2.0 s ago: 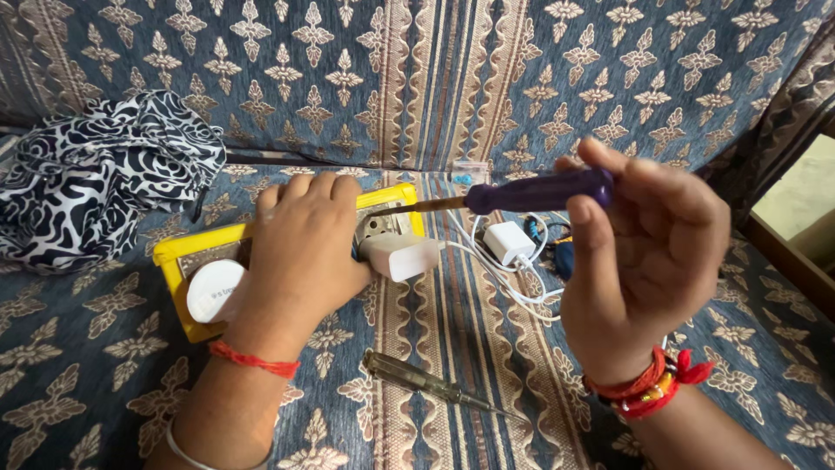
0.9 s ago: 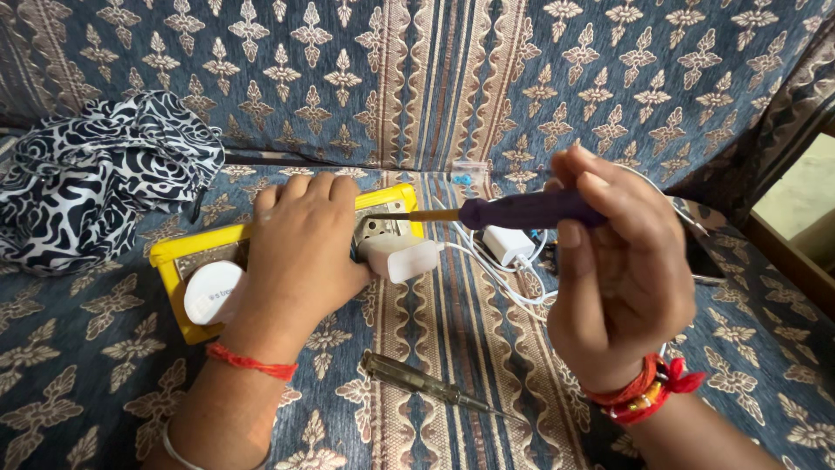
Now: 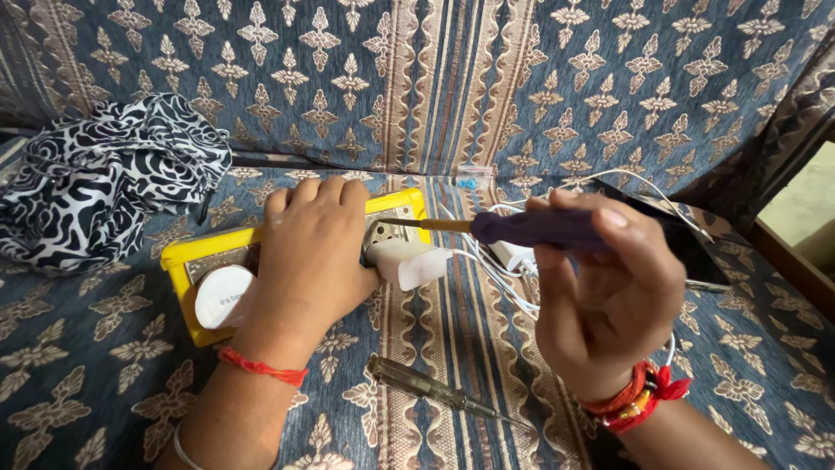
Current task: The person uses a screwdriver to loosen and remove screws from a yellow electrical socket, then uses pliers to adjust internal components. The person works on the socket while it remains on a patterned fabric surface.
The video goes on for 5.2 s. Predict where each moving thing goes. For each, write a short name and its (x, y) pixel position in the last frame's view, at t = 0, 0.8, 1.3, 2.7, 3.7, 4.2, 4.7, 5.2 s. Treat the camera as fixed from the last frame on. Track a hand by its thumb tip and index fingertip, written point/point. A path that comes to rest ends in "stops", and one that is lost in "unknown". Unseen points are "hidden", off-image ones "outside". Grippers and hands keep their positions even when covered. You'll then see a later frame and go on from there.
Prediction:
purple-handled screwdriver: (502, 228) (492, 229) (488, 243) (497, 222) (488, 244) (500, 213) (494, 227) (509, 227)
right hand: (552, 244)/(609, 213) (559, 243)/(588, 215) (530, 263)/(563, 249) (561, 230)/(589, 191) (550, 264)/(577, 239) (587, 222)/(612, 170) (553, 246)/(585, 208) (569, 239)/(610, 205)

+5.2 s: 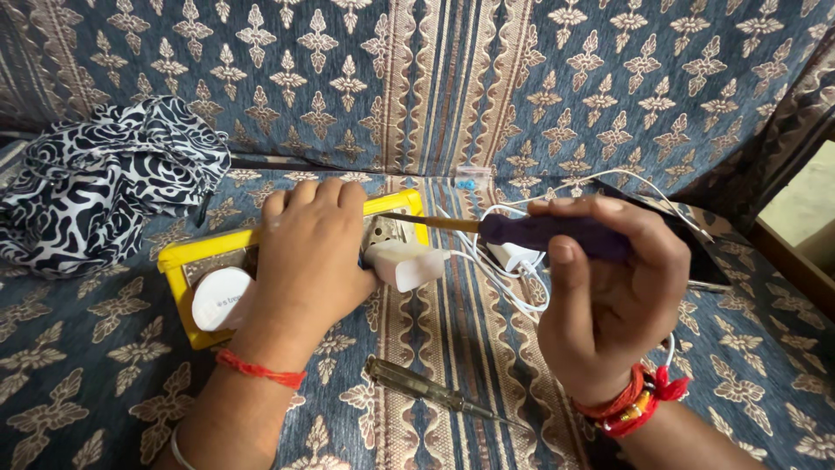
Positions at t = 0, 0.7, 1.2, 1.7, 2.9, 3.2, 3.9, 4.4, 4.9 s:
purple-handled screwdriver: (506, 230) (483, 248) (476, 244) (477, 236) (489, 222) (489, 228) (492, 233) (608, 151) (553, 208)
right hand: (566, 242)/(606, 208) (539, 273)/(567, 222) (538, 269)/(559, 236) (528, 267)/(544, 245) (572, 240)/(567, 225) (550, 246)/(573, 243) (549, 240)/(580, 201) (654, 155)/(675, 157) (606, 190)/(602, 198)

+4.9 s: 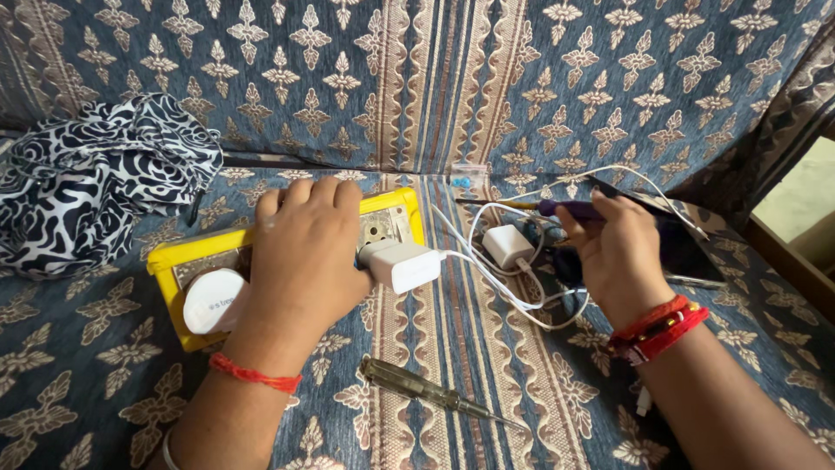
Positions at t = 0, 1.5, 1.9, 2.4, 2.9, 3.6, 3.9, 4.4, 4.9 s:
purple-handled screwdriver: (548, 208) (487, 207) stops
clear tester screwdriver: (440, 394) (489, 287) (456, 231) (445, 246) (444, 247) (437, 246) (423, 258) stops
right hand: (601, 189)/(597, 197) (485, 285)/(490, 251) (480, 252)/(504, 228) (461, 263)/(467, 242) (461, 263)/(463, 248) (474, 271)/(471, 235) (446, 288)/(455, 254) (450, 279)/(445, 250) (452, 295)/(438, 263)

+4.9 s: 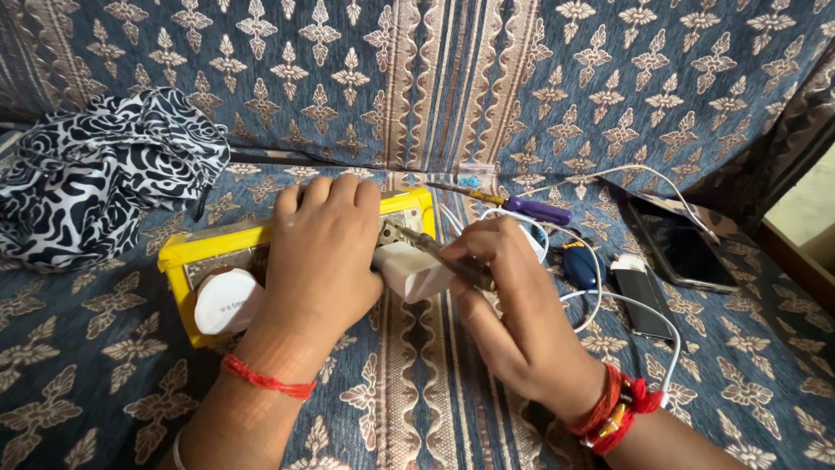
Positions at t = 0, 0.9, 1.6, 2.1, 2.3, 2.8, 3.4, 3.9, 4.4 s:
clear tester screwdriver: (441, 252) (441, 248) (430, 261) (491, 230) (503, 232) (489, 232) (483, 246) (478, 246) (473, 272)
right hand: (463, 288)/(451, 256) (467, 271)/(447, 245) (445, 301)/(433, 261) (498, 241)/(491, 219) (518, 236)/(506, 219) (505, 237)/(491, 222) (494, 254)/(484, 239) (486, 255)/(475, 236) (480, 278)/(473, 261)

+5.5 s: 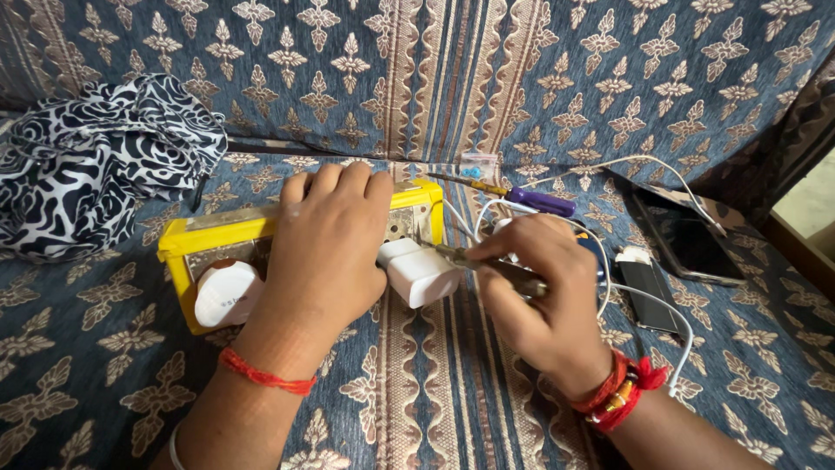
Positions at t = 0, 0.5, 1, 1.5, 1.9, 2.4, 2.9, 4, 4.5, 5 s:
clear tester screwdriver: (480, 265) (469, 250) (466, 253) (464, 250) (467, 244) (469, 233) (459, 236) (474, 238) stops
right hand: (497, 280)/(486, 254) (479, 272)/(470, 242) (474, 276)/(463, 244) (473, 254)/(471, 233) (475, 247)/(482, 238) (473, 239)/(492, 219) (460, 254)/(478, 229) (487, 234)/(505, 229) (481, 237)/(498, 227) (491, 243)/(491, 230)

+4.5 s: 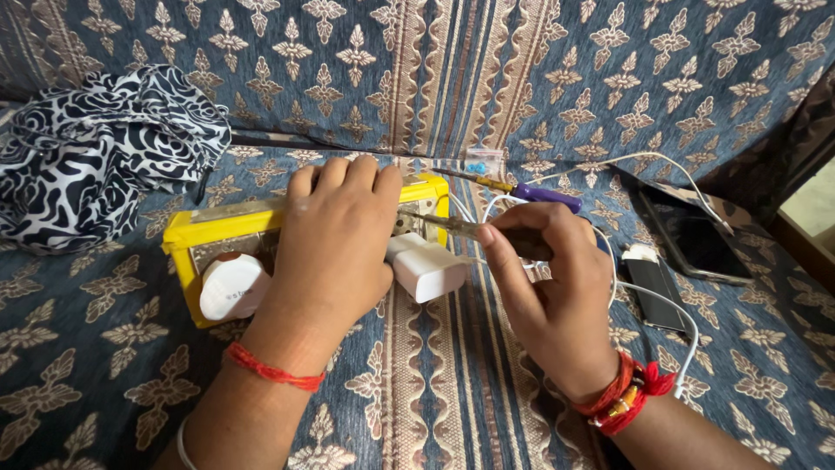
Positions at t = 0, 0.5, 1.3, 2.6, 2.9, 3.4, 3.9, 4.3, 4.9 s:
clear tester screwdriver: (476, 231) (473, 235) (458, 241) (450, 259) (458, 249) (471, 233) (469, 230) (467, 228) (469, 240)
right hand: (487, 234)/(504, 223) (497, 240)/(497, 227) (465, 264)/(472, 238) (460, 299)/(442, 282) (478, 273)/(465, 249) (490, 237)/(498, 223) (489, 249)/(490, 219) (481, 241)/(484, 210) (471, 249)/(491, 231)

